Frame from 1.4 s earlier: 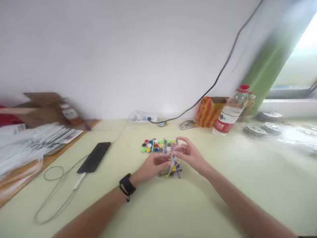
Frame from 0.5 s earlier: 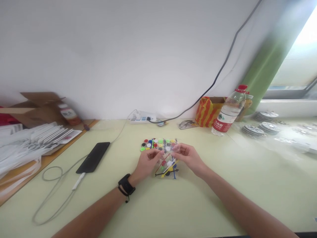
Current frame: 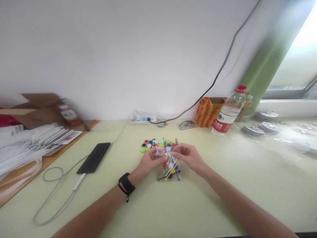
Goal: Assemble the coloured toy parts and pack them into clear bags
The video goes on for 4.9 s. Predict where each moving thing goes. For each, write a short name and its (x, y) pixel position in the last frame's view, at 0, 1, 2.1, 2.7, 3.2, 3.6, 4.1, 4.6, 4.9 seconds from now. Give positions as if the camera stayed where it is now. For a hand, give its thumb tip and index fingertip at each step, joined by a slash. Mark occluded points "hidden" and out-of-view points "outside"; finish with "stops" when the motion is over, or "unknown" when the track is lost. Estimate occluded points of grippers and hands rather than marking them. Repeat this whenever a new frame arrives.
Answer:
clear bag of coloured toy parts: (169, 167) (165, 167) (168, 176) (168, 170) (168, 168) (169, 174) (169, 179) (167, 176) (168, 175)
left hand: (168, 158)/(166, 154) (164, 151)/(164, 154) (171, 162)/(171, 165) (160, 151)/(162, 150) (163, 152)/(163, 146) (166, 154)/(166, 155) (168, 158)/(168, 160) (164, 155)/(164, 157) (163, 157)/(163, 156)
right hand: (173, 154)/(174, 152) (172, 160)/(172, 155) (170, 162)/(172, 161) (178, 151)/(174, 150) (175, 153)/(174, 147) (173, 152)/(172, 154) (173, 156)/(174, 161) (172, 159)/(172, 157) (173, 157)/(172, 155)

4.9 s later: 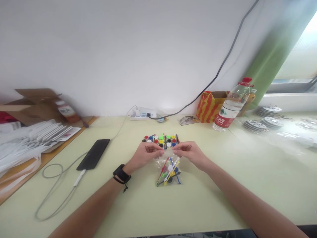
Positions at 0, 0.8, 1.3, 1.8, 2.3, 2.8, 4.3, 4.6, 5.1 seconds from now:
clear bag of coloured toy parts: (168, 171) (169, 164) (169, 161) (168, 159) (169, 161) (168, 167) (182, 174) (201, 150) (221, 144)
left hand: (163, 153)/(164, 152) (162, 150)/(163, 146) (160, 148)/(161, 147) (161, 148)/(162, 147) (164, 151)/(165, 146) (169, 156)/(169, 158) (172, 159)/(170, 160) (167, 153)/(165, 156) (169, 156)/(166, 158)
right hand: (174, 153)/(172, 151) (176, 149)/(173, 146) (178, 147)/(175, 147) (176, 147)/(175, 147) (174, 151)/(172, 149) (172, 155)/(173, 158) (182, 160)/(189, 163) (201, 140)/(202, 143) (214, 140)/(214, 142)

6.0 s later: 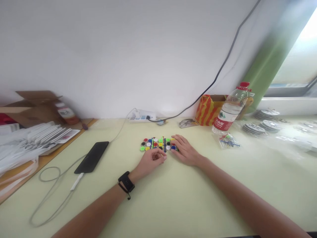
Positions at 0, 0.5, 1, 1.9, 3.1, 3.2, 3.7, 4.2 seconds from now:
blue plastic disc: (173, 147) (173, 147) (173, 147) (173, 147) (173, 147) (173, 147) (175, 170) (170, 165)
blue plastic pointer: hidden hidden hidden (182, 178) (187, 173) (185, 168) (184, 147) (179, 173)
white plastic disc: (168, 147) (167, 159) (165, 174) (163, 178) (167, 169) (168, 168) (173, 158) (173, 158)
black plastic disc: (168, 143) (168, 154) (167, 168) (167, 170) (171, 166) (173, 165) (179, 158) (179, 158)
yellow plastic disc: (173, 140) (173, 140) (173, 140) (173, 140) (174, 161) (176, 159) (180, 154) (180, 154)
green plastic disc: (168, 140) hidden hidden (167, 162) hidden hidden hidden hidden
black plastic pointer: hidden hidden hidden hidden (180, 160) (181, 160) (187, 161) hidden
left hand: (167, 157)/(166, 157) (167, 158)/(166, 157) (168, 158)/(168, 157) (171, 164)/(174, 164) (171, 171)/(174, 165) (174, 172)/(174, 165) (177, 175)/(181, 170) (173, 170)/(173, 166)
right hand: (173, 151)/(169, 145) (173, 147)/(171, 148) (171, 173)/(166, 170) (179, 166)/(175, 165) (185, 166)/(183, 169) (184, 164)/(183, 167) (189, 147)/(190, 150) (185, 170)/(182, 170)

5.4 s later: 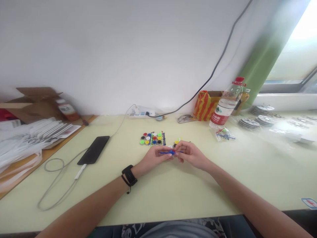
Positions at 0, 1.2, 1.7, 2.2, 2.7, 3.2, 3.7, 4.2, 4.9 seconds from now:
blue plastic disc: (171, 153) (171, 152) (169, 149) (168, 146) (162, 140) (162, 141) (162, 142) (161, 139) (167, 147)
blue plastic pointer: (167, 152) (173, 155) (170, 150) (168, 147) (163, 140) (163, 141) (163, 142) (160, 139) (168, 147)
red plastic pointer: (184, 152) (184, 152) (184, 152) (184, 152) (184, 150) (183, 144) (180, 149) (184, 153) (184, 148)
left hand: (174, 156)/(176, 152) (170, 153)/(171, 150) (169, 150)/(169, 147) (166, 147)/(167, 143) (159, 142)/(162, 137) (160, 143)/(163, 139) (160, 143)/(162, 139) (158, 140)/(160, 139) (167, 150)/(167, 145)
right hand: (175, 155)/(176, 153) (177, 151)/(175, 144) (176, 153)/(174, 153) (183, 140)/(189, 150) (188, 149)/(187, 149) (187, 144)/(187, 147) (179, 151)/(175, 152) (177, 153)/(184, 160) (179, 147)/(181, 154)

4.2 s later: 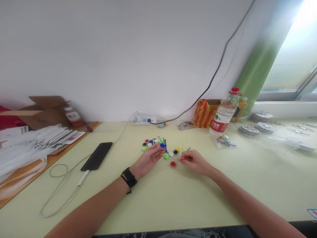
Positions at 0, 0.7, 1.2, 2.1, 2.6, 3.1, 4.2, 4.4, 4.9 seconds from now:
blue plastic disc: (162, 145) (169, 154) (172, 159) hidden hidden (205, 149) stops
blue plastic pointer: (162, 145) (170, 153) (173, 160) (203, 137) (204, 142) (206, 149) stops
red plastic disc: (173, 163) (173, 163) (173, 163) (172, 164) (171, 165) (163, 159) (169, 160) stops
red plastic pointer: (185, 159) (186, 154) (184, 156) (202, 143) (202, 144) (185, 149) (177, 154) (175, 156) (176, 159)
left hand: (160, 146)/(161, 146) (168, 156)/(168, 151) (172, 162)/(174, 165) (175, 170)/(178, 166) (174, 169)/(174, 165) (171, 159)/(170, 161) (174, 164)/(176, 161) stops
right hand: (179, 160)/(185, 166) (180, 154)/(183, 161) (177, 157)/(178, 163) (206, 142)/(208, 146) (200, 144)/(203, 147) (186, 154)/(185, 158) (179, 157)/(175, 155) (182, 155)/(181, 160) (177, 164)/(173, 158)

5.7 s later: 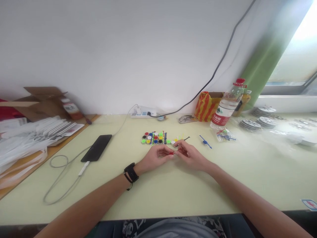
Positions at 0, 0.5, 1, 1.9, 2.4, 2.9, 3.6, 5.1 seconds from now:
left hand: (174, 157)/(174, 155) (170, 151)/(169, 147) (170, 152)/(170, 147) (170, 151)/(170, 147) (171, 152)/(171, 148) (171, 152)/(171, 148) (170, 151)/(171, 147) (170, 149)/(173, 146)
right hand: (177, 153)/(175, 149) (178, 153)/(176, 136) (178, 150)/(184, 155) (177, 154)/(174, 151) (176, 154)/(176, 154) (177, 156)/(174, 139) (177, 154)/(175, 150) (177, 152)/(178, 156)

